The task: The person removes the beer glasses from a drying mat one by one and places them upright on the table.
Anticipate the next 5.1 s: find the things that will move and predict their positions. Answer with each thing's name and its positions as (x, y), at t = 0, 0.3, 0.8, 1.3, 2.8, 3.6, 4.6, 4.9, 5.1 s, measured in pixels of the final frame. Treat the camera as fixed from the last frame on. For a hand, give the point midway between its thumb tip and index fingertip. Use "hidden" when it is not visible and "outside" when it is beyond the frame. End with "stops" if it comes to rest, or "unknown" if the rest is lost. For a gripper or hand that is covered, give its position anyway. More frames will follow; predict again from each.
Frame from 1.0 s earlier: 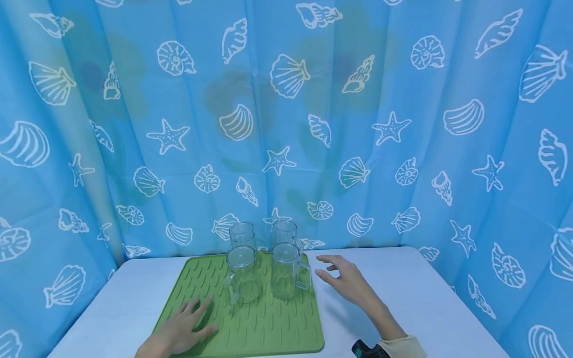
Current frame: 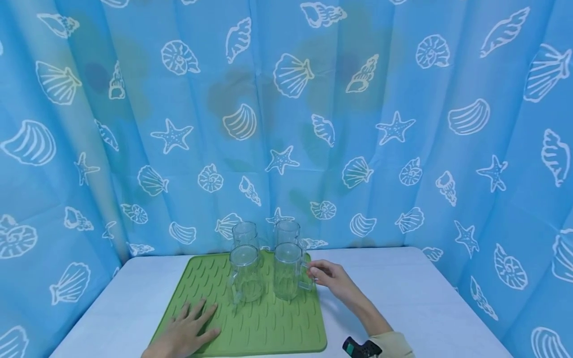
clear glass beer mug: (288, 271) (288, 272) (287, 273) (285, 273) (296, 248) (307, 241) (308, 235) stops
left hand: (228, 311) (227, 312) (227, 311) (227, 311) (227, 310) (228, 310) (262, 275) (279, 253) (285, 246)
right hand: (312, 262) (311, 266) (307, 272) (303, 278) (308, 261) (315, 252) (319, 248) stops

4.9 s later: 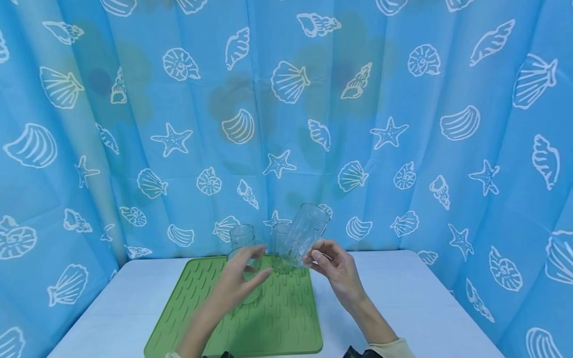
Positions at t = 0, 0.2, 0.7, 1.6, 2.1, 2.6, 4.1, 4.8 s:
clear glass beer mug: (304, 235) (304, 234) (304, 232) (305, 234) (306, 237) (307, 238) (307, 245) (305, 251)
left hand: (276, 255) (281, 248) (290, 243) stops
right hand: (317, 247) (317, 248) (318, 246) (323, 243) (324, 241) (325, 243) (340, 238) (333, 242)

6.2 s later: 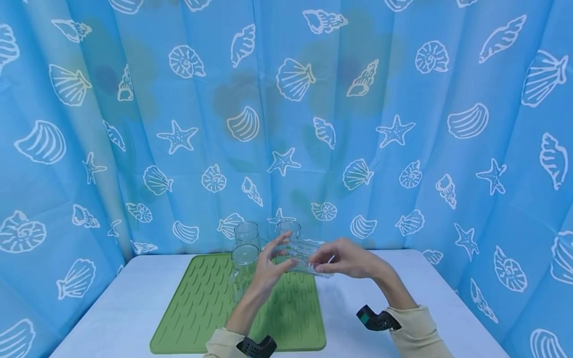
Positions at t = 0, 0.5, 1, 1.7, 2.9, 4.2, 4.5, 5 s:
clear glass beer mug: (308, 257) (308, 257) (308, 257) (305, 257) (319, 244) (329, 239) (331, 241) (332, 243)
left hand: (299, 243) (299, 243) (299, 243) (297, 240) (251, 251) (229, 301) (230, 303) unknown
right hand: (315, 264) (316, 265) (318, 266) (320, 266) (335, 255) (341, 250) stops

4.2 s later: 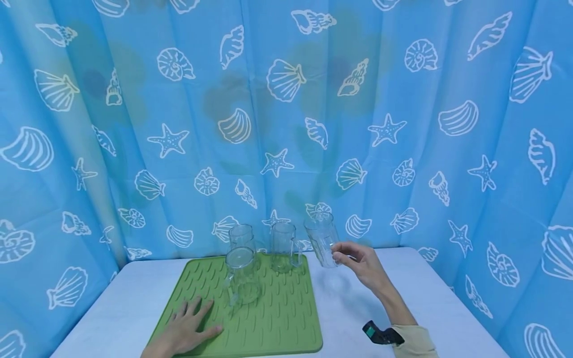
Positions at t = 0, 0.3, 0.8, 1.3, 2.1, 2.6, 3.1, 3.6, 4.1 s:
clear glass beer mug: (323, 240) (326, 242) (327, 243) (324, 249) stops

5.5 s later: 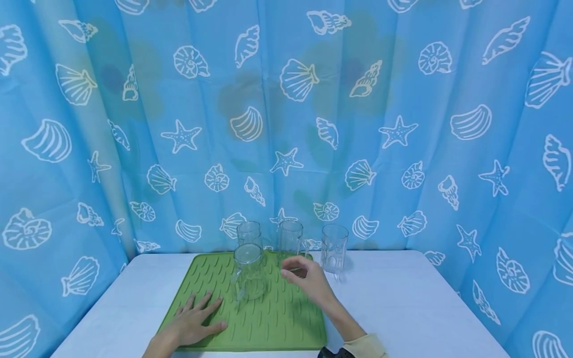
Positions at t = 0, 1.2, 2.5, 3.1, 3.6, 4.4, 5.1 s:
clear glass beer mug: (251, 271) (251, 271) (248, 270) (250, 269) (250, 269) (264, 257) (275, 254)
right hand: (287, 265) (243, 283) (237, 283) (240, 281) (244, 282) (265, 273) (279, 272)

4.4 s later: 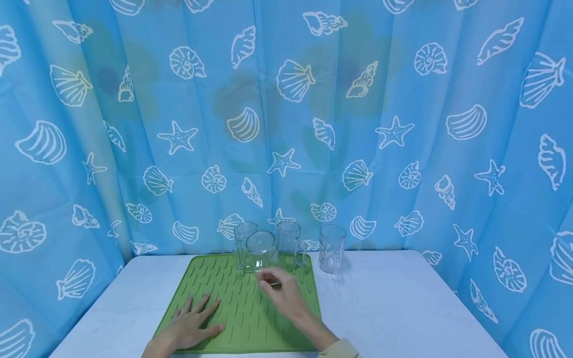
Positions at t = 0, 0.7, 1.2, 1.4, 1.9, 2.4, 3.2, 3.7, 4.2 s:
clear glass beer mug: (261, 259) (273, 255) (282, 250) (284, 249) (287, 244) (294, 240) stops
left hand: (230, 306) (230, 306) (237, 299) (243, 290) (255, 273) (266, 261) (275, 240) (279, 236) (281, 235)
right hand: (263, 274) (276, 273) (285, 267) (288, 264) (295, 259) (304, 252) (313, 246) stops

